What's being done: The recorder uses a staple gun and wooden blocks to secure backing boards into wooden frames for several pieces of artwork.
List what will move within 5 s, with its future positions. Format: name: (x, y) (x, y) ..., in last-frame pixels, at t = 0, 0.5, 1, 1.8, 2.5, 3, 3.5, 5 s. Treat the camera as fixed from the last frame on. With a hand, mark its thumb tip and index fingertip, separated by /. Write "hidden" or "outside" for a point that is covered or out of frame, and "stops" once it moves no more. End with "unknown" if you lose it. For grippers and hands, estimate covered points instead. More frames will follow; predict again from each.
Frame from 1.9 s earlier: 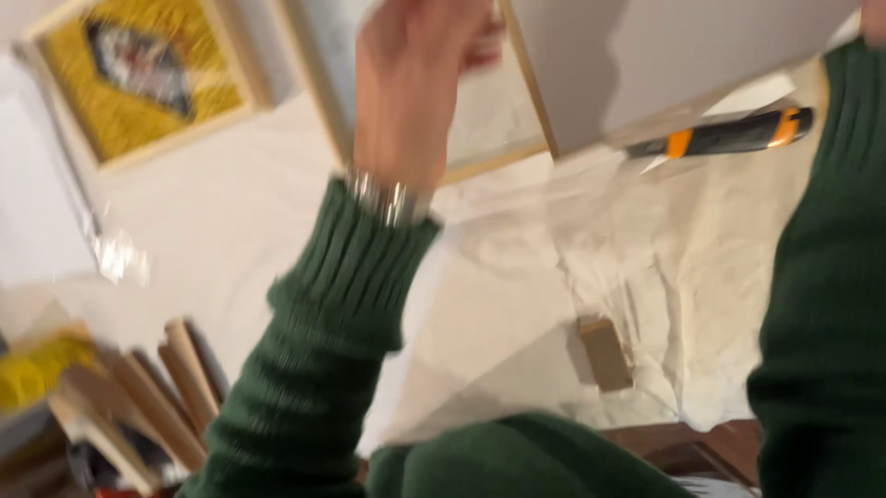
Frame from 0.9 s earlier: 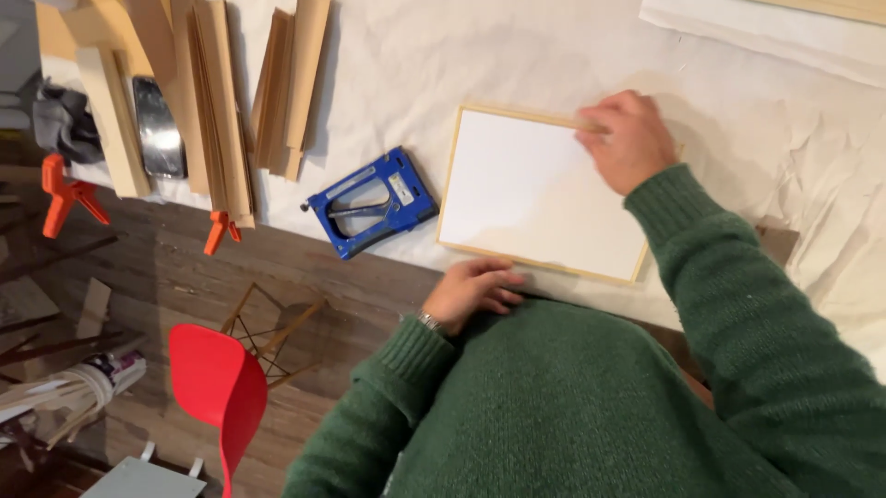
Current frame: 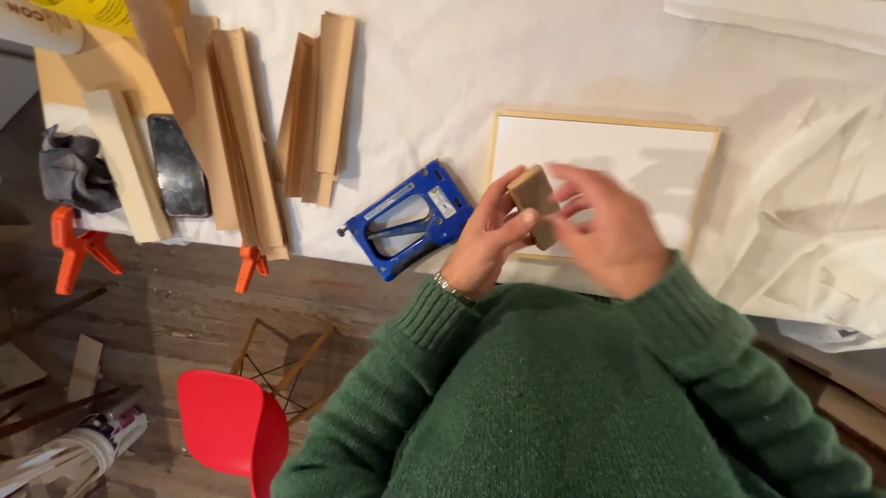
small brown block: (536, 206) (438, 239) (456, 205) (362, 220) (361, 217) (372, 206) (401, 207) (468, 196)
blue staple gun: (407, 219) (407, 219) (407, 219) (407, 219) (407, 219) (407, 219) (407, 219) (567, 239)
white tablecloth: (485, 76) (485, 76) (507, 93) (513, 101) (518, 91) (527, 90) (515, 90) (515, 90)
left hand: (524, 210)/(522, 176) (427, 218)/(437, 221) (435, 179)/(441, 181) (377, 212)/(369, 206) (376, 213)/(368, 210) (387, 212)/(366, 205) (408, 217)/(387, 199) (466, 209)/(450, 184)
right hand: (552, 219)/(554, 166) (769, 219)/(812, 176) outside outside (880, 335)/outside (756, 200)/(819, 159) (605, 300)/(615, 311) (578, 262)/(583, 241)

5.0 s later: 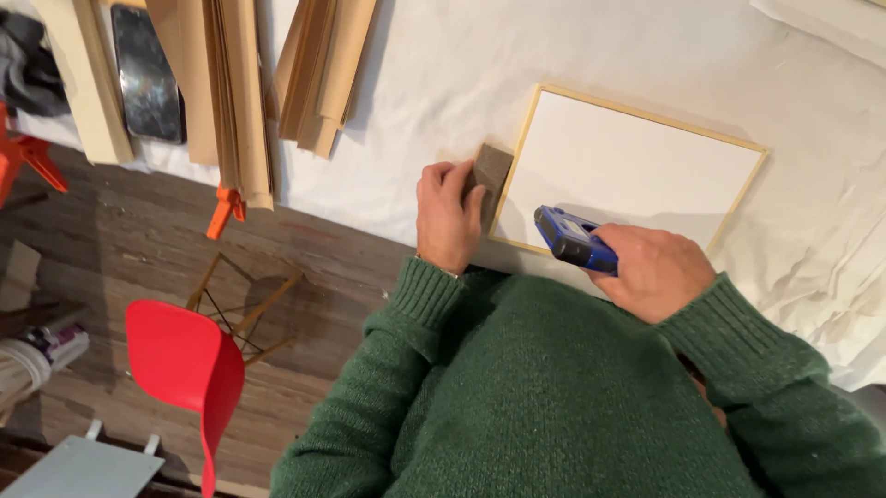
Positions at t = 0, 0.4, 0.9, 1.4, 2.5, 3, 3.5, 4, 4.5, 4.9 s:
small brown block: (489, 180) (493, 178) (496, 177) (495, 178) (517, 107) (518, 108) (515, 108) (445, 199) (455, 193) (432, 218)
blue staple gun: (579, 241) (550, 232) (547, 230) (547, 230) (576, 149) (576, 150) (574, 152) (490, 127) (455, 89) (377, 7)
left hand: (479, 190)/(466, 158) (511, 225)/(466, 143) (512, 226)/(491, 140) (511, 227)/(490, 144) (538, 144)/(518, 76) (532, 148)/(518, 75) (528, 155)/(515, 74) (446, 205)/(428, 145) (475, 105)/(463, 98) (429, 48)/(430, 29)
right hand: (593, 272)/(601, 250) (563, 263)/(573, 241) (550, 254)/(571, 240) (553, 256)/(578, 247) (578, 174)/(607, 164) (579, 172)/(608, 163) (584, 174)/(609, 161) (452, 125)/(483, 135) (453, 251)/(440, 232) (455, 234)/(439, 206)

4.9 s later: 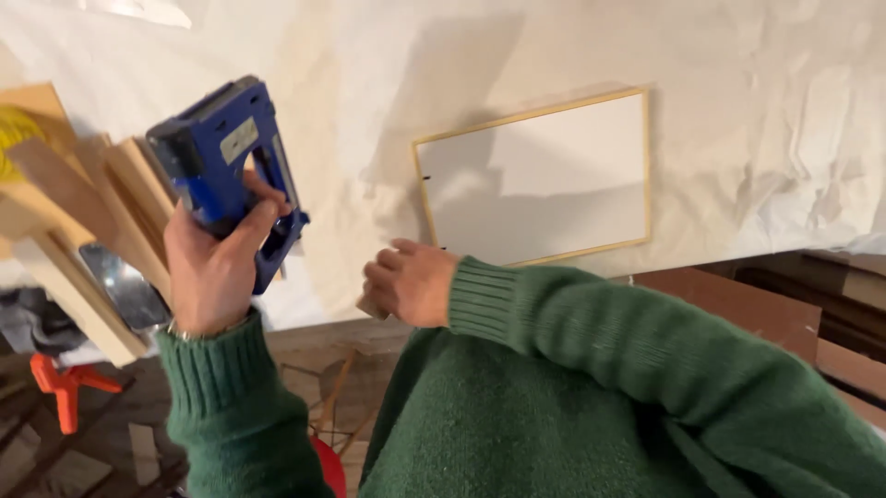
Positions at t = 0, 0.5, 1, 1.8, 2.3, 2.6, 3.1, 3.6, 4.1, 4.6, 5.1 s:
small brown block: (377, 297) (688, 120) (667, 101) (669, 99) (668, 98) (675, 95) (680, 164) (676, 178) (676, 176) (675, 187) (656, 232)
blue staple gun: (233, 180) (538, 166) (616, 136) (616, 133) (619, 134) (615, 139) (601, 214) (613, 226) (621, 222) (622, 229) (551, 272)
left hand: (267, 204)/(261, 190) (521, 197)/(518, 155) (591, 157)/(594, 125) (595, 148)/(592, 134) (599, 147)/(589, 140) (598, 155)/(583, 150) (592, 237)/(581, 215) (607, 254)/(592, 231) (608, 245)/(593, 231) (612, 256)/(597, 235) (538, 313)/(537, 277)
right hand: (402, 301)/(378, 285) (669, 138)/(705, 110) (641, 138)/(695, 80) (647, 135)/(696, 80) (649, 136)/(696, 81) (653, 133)/(705, 67) (661, 203)/(691, 131) (660, 215)/(692, 145) (663, 215)/(693, 145) (657, 216)/(687, 156) (644, 247)/(682, 210)

